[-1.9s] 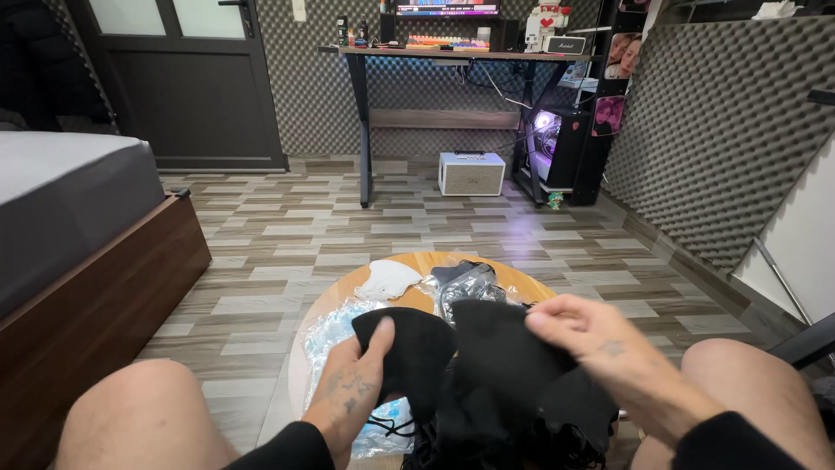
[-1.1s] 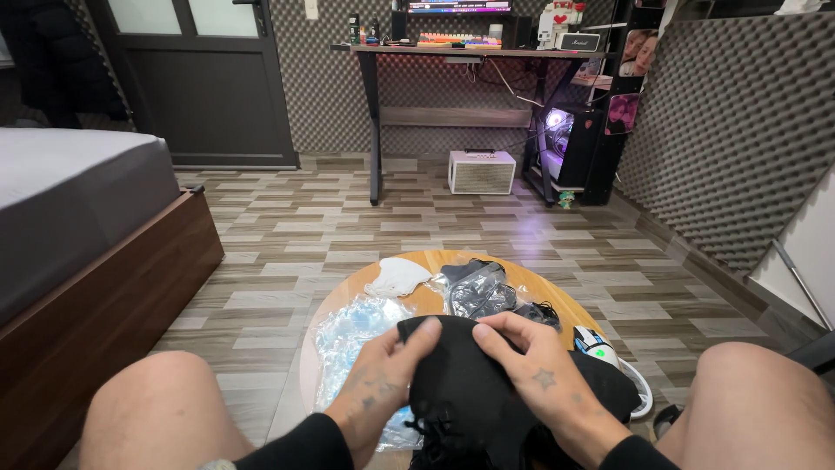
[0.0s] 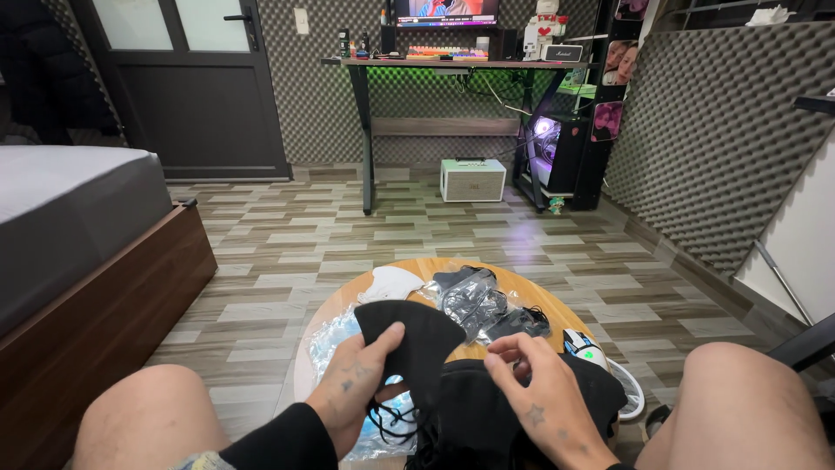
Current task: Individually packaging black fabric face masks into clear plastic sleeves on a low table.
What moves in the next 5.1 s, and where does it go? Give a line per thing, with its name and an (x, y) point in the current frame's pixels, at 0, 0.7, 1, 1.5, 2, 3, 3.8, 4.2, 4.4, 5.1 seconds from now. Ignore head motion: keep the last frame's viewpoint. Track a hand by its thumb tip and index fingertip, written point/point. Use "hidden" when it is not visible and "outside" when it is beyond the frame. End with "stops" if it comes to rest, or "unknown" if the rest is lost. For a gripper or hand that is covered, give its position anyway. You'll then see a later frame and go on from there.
stack of black fabric masks: (412, 339) (408, 305) (415, 299) (410, 279) (448, 321) (440, 346) (397, 328) (397, 331) (398, 326) (426, 335)
black fabric mask: (472, 398) (472, 398) (461, 396) (464, 331) (455, 324) hidden hidden hidden hidden hidden
black fabric mask: hidden hidden hidden hidden hidden hidden (471, 391) (471, 391) (488, 385) (445, 339)
left hand: (394, 328)/(411, 344) (392, 298)/(405, 301) (398, 289)/(412, 292) (430, 279)/(440, 294) (438, 289)/(449, 301) (430, 325)/(447, 339) (370, 315)/(387, 325) (370, 319)/(387, 334) (373, 315)/(391, 326) (404, 296)/(440, 330)
right hand: (492, 364)/(491, 359) (487, 398)/(481, 364) (490, 373)/(491, 367) (475, 285)/(474, 283) (468, 293)/(471, 292) (462, 305)/(453, 317) (490, 404)/(494, 361) (502, 367)/(503, 360) (507, 353)/(503, 350) (456, 310)/(463, 306)

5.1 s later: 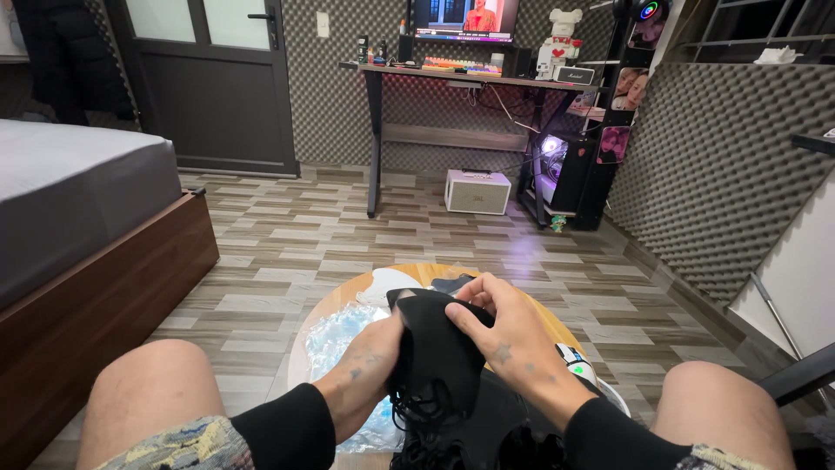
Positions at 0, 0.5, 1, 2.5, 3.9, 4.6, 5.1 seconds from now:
stack of black fabric masks: (424, 333) (439, 350) (444, 336) (477, 369) (485, 365) (457, 301) (409, 310)
left hand: (407, 294)/(437, 330) (418, 317)/(441, 343) (410, 283)/(432, 285) (390, 164)/(396, 184) (493, 89)/(523, 118) (449, 279)/(449, 288) (386, 300)/(402, 308)
right hand: (455, 312)/(461, 309) (455, 312)/(448, 311) (464, 299)/(445, 310) (490, 323)/(477, 345) (494, 315)/(477, 329) (466, 256)/(457, 263) (473, 390)/(483, 367)

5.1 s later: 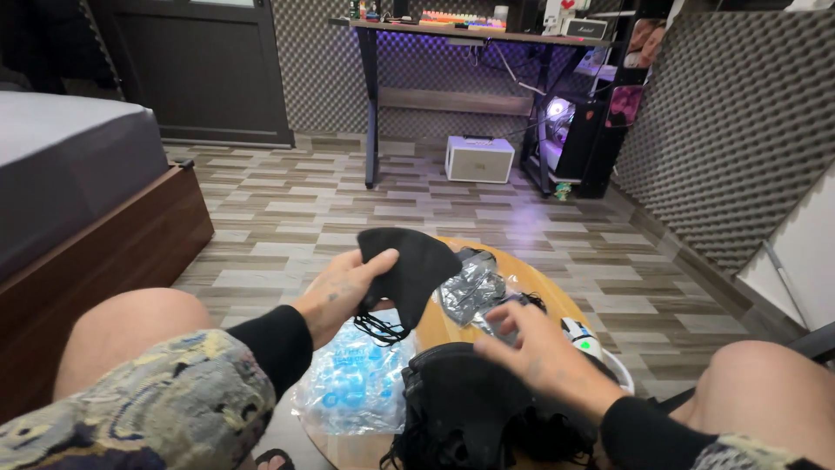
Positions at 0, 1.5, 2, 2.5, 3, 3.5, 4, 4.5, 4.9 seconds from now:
stack of black fabric masks: (412, 266) (428, 271) (410, 279) (452, 292) (453, 288) (451, 292) (441, 282) stops
black fabric mask: (463, 385) (513, 316) (455, 292) hidden hidden hidden hidden hidden hidden
left hand: (388, 256)/(405, 265) (407, 256)/(412, 273) (436, 265)/(435, 289) (415, 245)/(434, 272) (414, 236)/(430, 235) (451, 275)/(457, 288) (421, 276)/(435, 285) stops
right hand: (482, 345)/(492, 323) (529, 274)/(522, 271) (468, 260)/(475, 255) (467, 262)/(469, 259) (472, 256)/(463, 269) (458, 255)/(457, 266) (493, 359)/(498, 337) (494, 375)/(502, 345) (505, 334)/(507, 335)

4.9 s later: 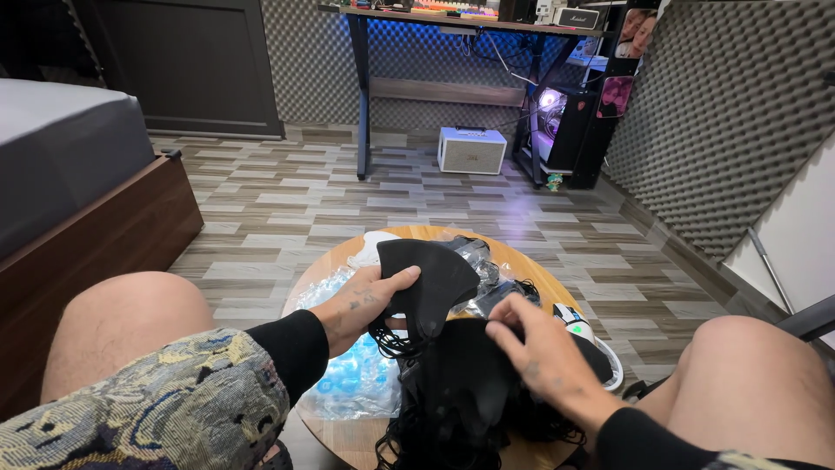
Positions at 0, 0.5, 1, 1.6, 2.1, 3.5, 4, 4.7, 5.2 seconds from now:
stack of black fabric masks: (432, 277) (424, 270) (423, 269) (446, 297) (450, 289) (432, 276) (421, 267) (428, 273) (439, 275)
black fabric mask: (472, 360) (517, 306) (459, 302) hidden hidden hidden hidden hidden hidden
black fabric mask: hidden hidden hidden hidden (465, 372) (465, 372) (499, 328) (438, 275) hidden
left hand: (412, 272)/(423, 284) (416, 257)/(416, 279) (443, 283)/(449, 303) (428, 261)/(435, 285) (418, 241)/(427, 244) (413, 273)/(422, 284) (407, 260)/(409, 276) (430, 258)/(431, 277) (415, 243)/(426, 261)
right hand: (493, 329)/(495, 331) (531, 265)/(523, 269) (469, 267)/(478, 268) (465, 263)/(459, 269) (472, 256)/(458, 277) (494, 368)/(508, 345) (527, 292)/(527, 290) (461, 250)/(468, 251) (453, 240)/(447, 246)

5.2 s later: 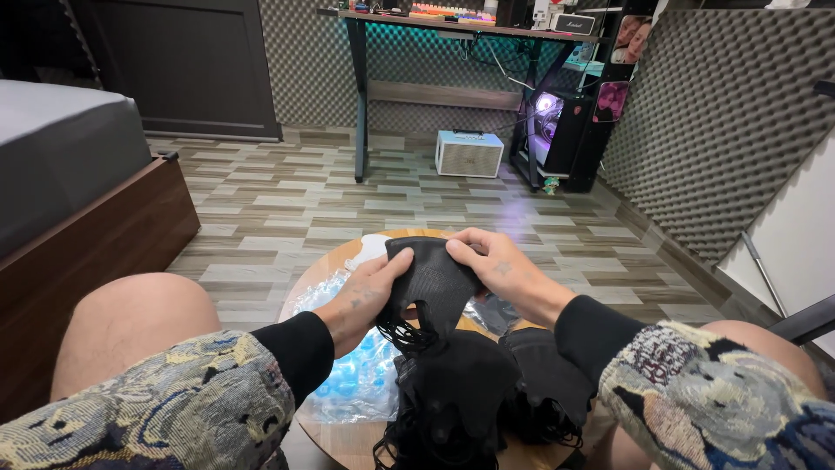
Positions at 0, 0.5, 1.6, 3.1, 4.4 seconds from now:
stack of black fabric masks: (434, 278) (438, 283) (421, 268) (412, 271) (447, 284)
black fabric mask: (461, 373) (461, 373) (461, 373) (440, 285) hidden
left hand: (411, 246)/(422, 264) (402, 229)/(415, 233) (408, 267)/(415, 278) (435, 274)/(428, 293) (407, 233)/(423, 238)
right hand: (448, 244)/(443, 249) (459, 261)/(442, 276) (476, 367)/(487, 334) (451, 255)/(462, 254) (464, 254)/(458, 273)

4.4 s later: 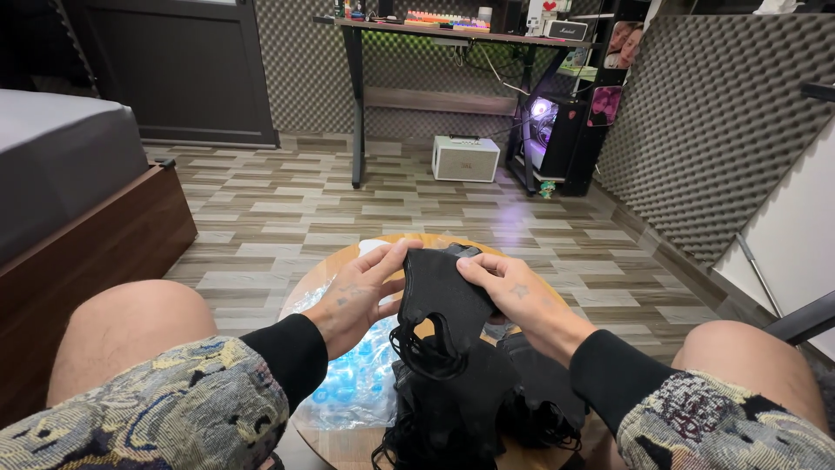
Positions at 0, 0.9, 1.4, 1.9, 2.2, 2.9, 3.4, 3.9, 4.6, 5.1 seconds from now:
stack of black fabric masks: (444, 292) (422, 276) (422, 277) (415, 274) (400, 303) (438, 289) (441, 289) (442, 284) (412, 271) (413, 273)
black fabric mask: (459, 389) (459, 389) (466, 367) (516, 322) (448, 296) hidden hidden hidden hidden hidden
black fabric mask: hidden hidden hidden hidden hidden hidden (454, 377) (454, 377) (454, 377) (471, 363)
left hand: (403, 242)/(419, 246) (404, 276)/(413, 282) (403, 277)/(412, 283) (404, 270)/(401, 280) (430, 281)/(426, 291) (422, 262)/(427, 283) (402, 233)/(409, 241) (416, 236)/(435, 268) (395, 272)/(405, 279) (399, 273)/(409, 283)
right hand: (460, 262)/(455, 281) (479, 378)/(488, 343) (490, 354)/(497, 341) (535, 287)/(531, 287) (476, 274)/(480, 276) (461, 258)/(467, 254) (467, 255)/(457, 279) (469, 248)/(460, 273) (474, 381)/(482, 341) (491, 334)/(496, 332)

